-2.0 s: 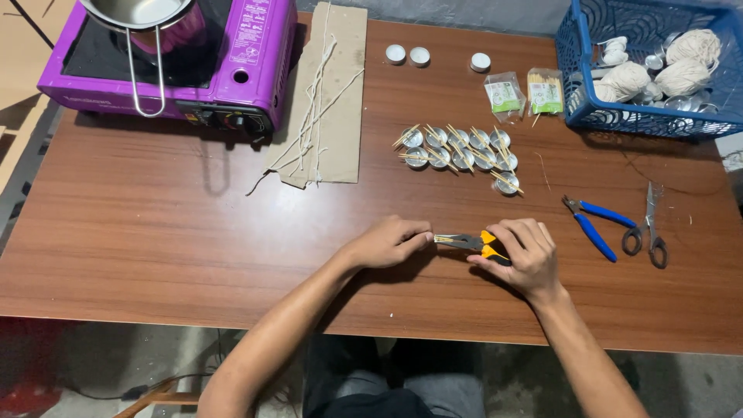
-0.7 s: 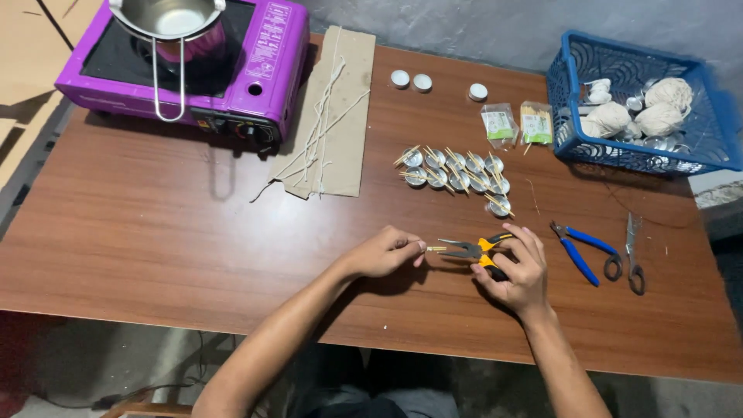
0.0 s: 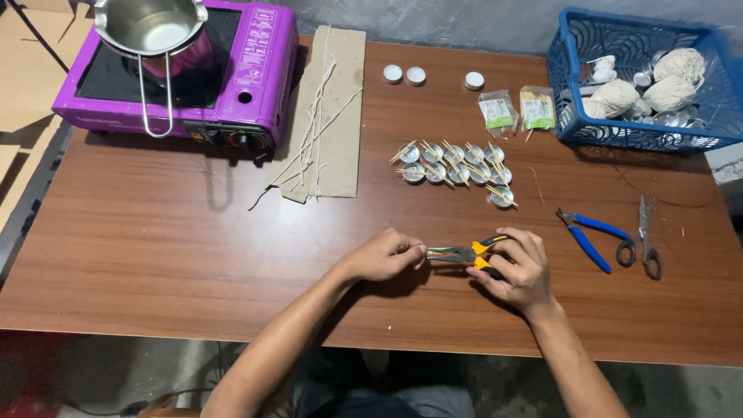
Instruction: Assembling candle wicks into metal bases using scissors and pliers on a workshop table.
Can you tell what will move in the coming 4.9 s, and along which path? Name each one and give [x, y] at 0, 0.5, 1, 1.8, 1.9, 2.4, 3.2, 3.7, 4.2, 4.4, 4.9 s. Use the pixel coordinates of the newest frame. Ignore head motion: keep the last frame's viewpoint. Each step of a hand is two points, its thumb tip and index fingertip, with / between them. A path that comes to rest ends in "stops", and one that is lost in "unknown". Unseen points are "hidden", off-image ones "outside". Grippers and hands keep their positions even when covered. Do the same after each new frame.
yellow and black needle-nose pliers: [476, 255] [475, 255] [476, 254] [478, 255] [477, 255] [478, 257] [479, 259] [480, 259] [482, 258] [481, 255] [489, 247]
left hand: [424, 250]/[416, 269] [424, 250]/[414, 268] [426, 250]/[416, 264] [427, 251]/[418, 264] [427, 251]/[418, 264] [424, 252]/[420, 264] [429, 255]/[424, 263] stops
right hand: [469, 267]/[491, 269] [470, 267]/[493, 271] [471, 265]/[496, 271] [471, 263]/[499, 272] [472, 263]/[498, 272] [470, 268]/[492, 234] [471, 266]/[487, 246] [472, 263]/[489, 247] [473, 262]/[490, 245] [478, 262]/[500, 247] [479, 253]/[507, 261]

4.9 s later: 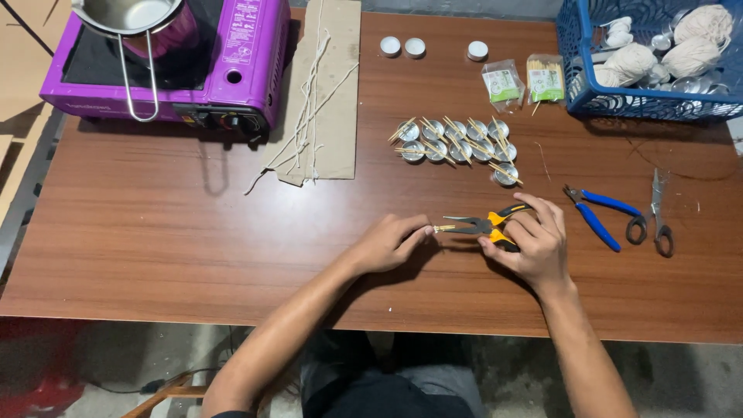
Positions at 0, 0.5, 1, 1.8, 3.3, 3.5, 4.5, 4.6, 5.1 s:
yellow and black needle-nose pliers: [491, 226] [479, 239] [451, 244] [451, 246] [449, 246] [448, 246] [448, 247] [448, 244] [472, 249]
toothpick pair clamping a wick: [442, 229] [428, 205] [431, 210] [435, 214] [437, 216] [438, 217] [438, 217] [436, 214] [431, 209]
left hand: [428, 231]/[424, 241] [418, 212]/[422, 223] [426, 214]/[425, 229] [428, 219]/[422, 235] [429, 219]/[428, 235] [429, 220]/[427, 237] [428, 217]/[426, 236] [427, 215]/[425, 234] [422, 211]/[420, 231]
right hand: [481, 233]/[510, 240] [474, 255]/[462, 260] [452, 250]/[447, 276] [447, 259]/[452, 241] [448, 275]/[436, 266] [446, 275]/[438, 266] [446, 276]/[438, 266] [448, 272]/[436, 265] [476, 277]/[454, 259]

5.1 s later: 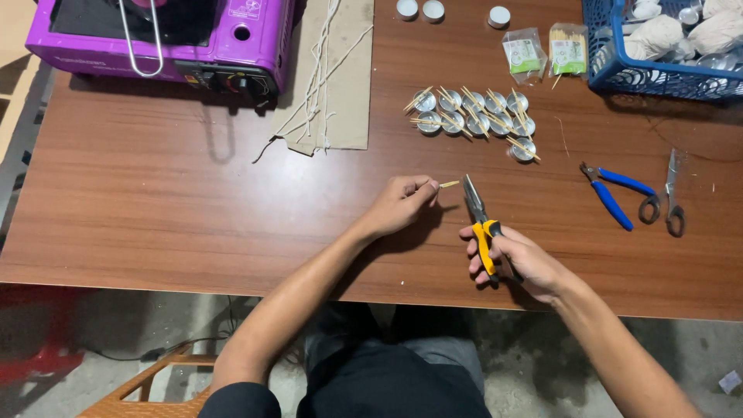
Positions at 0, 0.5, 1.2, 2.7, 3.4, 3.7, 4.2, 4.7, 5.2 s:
yellow and black needle-nose pliers: [484, 226] [588, 206] [596, 178] [591, 164] stops
empty metal tealight cup: hidden hidden hidden hidden [701, 44] [511, 150] [499, 148] stops
right hand: [488, 255]/[464, 236] [565, 223]/[577, 189] [563, 187]/[577, 163] [709, 54]/[726, 45] [694, 49]/[707, 50] [502, 163]/[517, 143] [494, 160]/[500, 152] [472, 181]/[472, 170] [463, 188]/[461, 186]

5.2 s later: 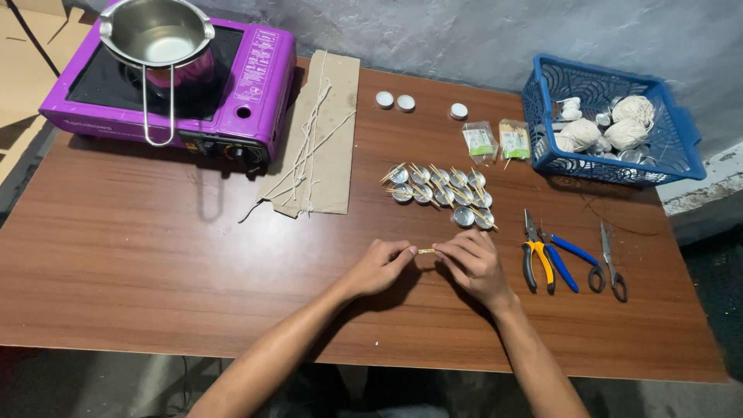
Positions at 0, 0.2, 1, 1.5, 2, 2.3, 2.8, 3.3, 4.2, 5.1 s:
toothpick pair clamping a wick: [424, 251] [449, 228] [463, 215] stops
left hand: [413, 251]/[405, 267] [411, 241]/[410, 248] [415, 246]/[410, 261] [413, 246]/[408, 260] [403, 255]/[412, 262] [393, 263]/[397, 279] [392, 262]/[402, 274] [407, 256]/[415, 259] [409, 262]/[417, 263] [307, 198]/[296, 197]
right hand: [437, 253]/[435, 250] [463, 236]/[462, 235] [473, 228]/[478, 232] [472, 226]/[478, 227] [513, 223]/[513, 224] [513, 222]/[511, 225] [504, 226]/[503, 227] [530, 259]/[547, 255] [538, 258]/[547, 264] [604, 278]/[624, 289]

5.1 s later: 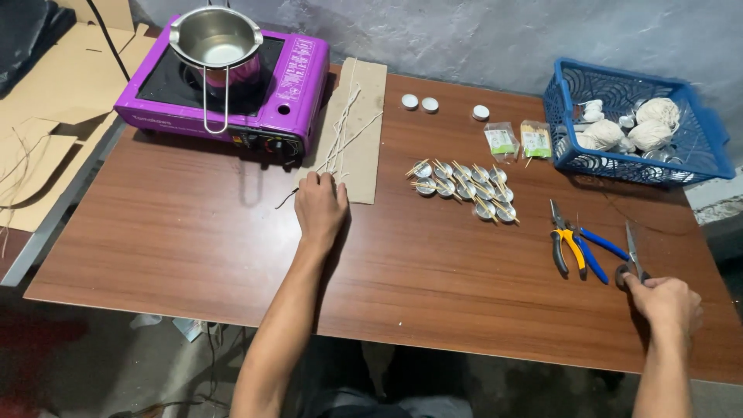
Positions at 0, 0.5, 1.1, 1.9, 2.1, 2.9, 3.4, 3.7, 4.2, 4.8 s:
black-handled scissors: [634, 258] [628, 273] [617, 283] [562, 287] [559, 279] [457, 272] [453, 272] [454, 272] [452, 260] [450, 260]
short white wick length: hidden hidden hidden hidden [321, 172] [439, 236] [439, 238] [438, 240] [434, 237] [429, 235]
left hand: [340, 186]/[329, 185] [336, 176]/[325, 177] [317, 172]/[319, 165] [318, 171]/[319, 167] [331, 161]/[335, 155] [435, 238]/[440, 245] [437, 238]/[438, 249] [436, 241]/[440, 243] stops
right hand: [628, 273]/[650, 285] [636, 292]/[648, 308] [629, 311]/[626, 310] [575, 313]/[569, 306] [563, 315]/[545, 301] [457, 297]/[463, 303] [454, 294]/[463, 300] [456, 298]/[459, 303] [452, 282]/[464, 300] [450, 278]/[461, 295]

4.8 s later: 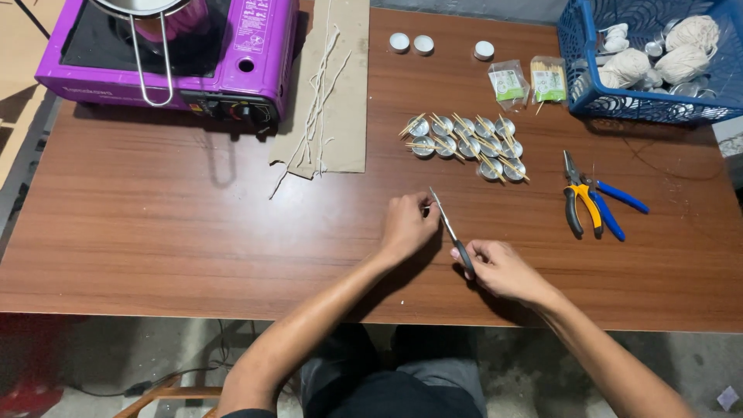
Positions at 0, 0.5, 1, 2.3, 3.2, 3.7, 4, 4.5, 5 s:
black-handled scissors: [453, 233] [489, 225] [617, 279] [596, 240] hidden hidden hidden [620, 259] [620, 259]
short white wick length: [428, 207] [417, 191] hidden hidden hidden hidden hidden hidden hidden
loose wooden toothpicks: [540, 108] [540, 108] [540, 108] [540, 108] [534, 118] [536, 129] stops
left hand: [437, 209]/[436, 213] [415, 193]/[419, 196] [306, 151]/[301, 149] [338, 163]/[338, 155] [353, 163]/[348, 165] stops
right hand: [453, 253]/[465, 271] [497, 248]/[493, 262] [624, 308]/[637, 313] [611, 244]/[619, 248] [544, 135]/[536, 135] [550, 118]/[547, 109] [549, 111]/[551, 108] [550, 107]/[549, 108] [551, 147]/[554, 143]

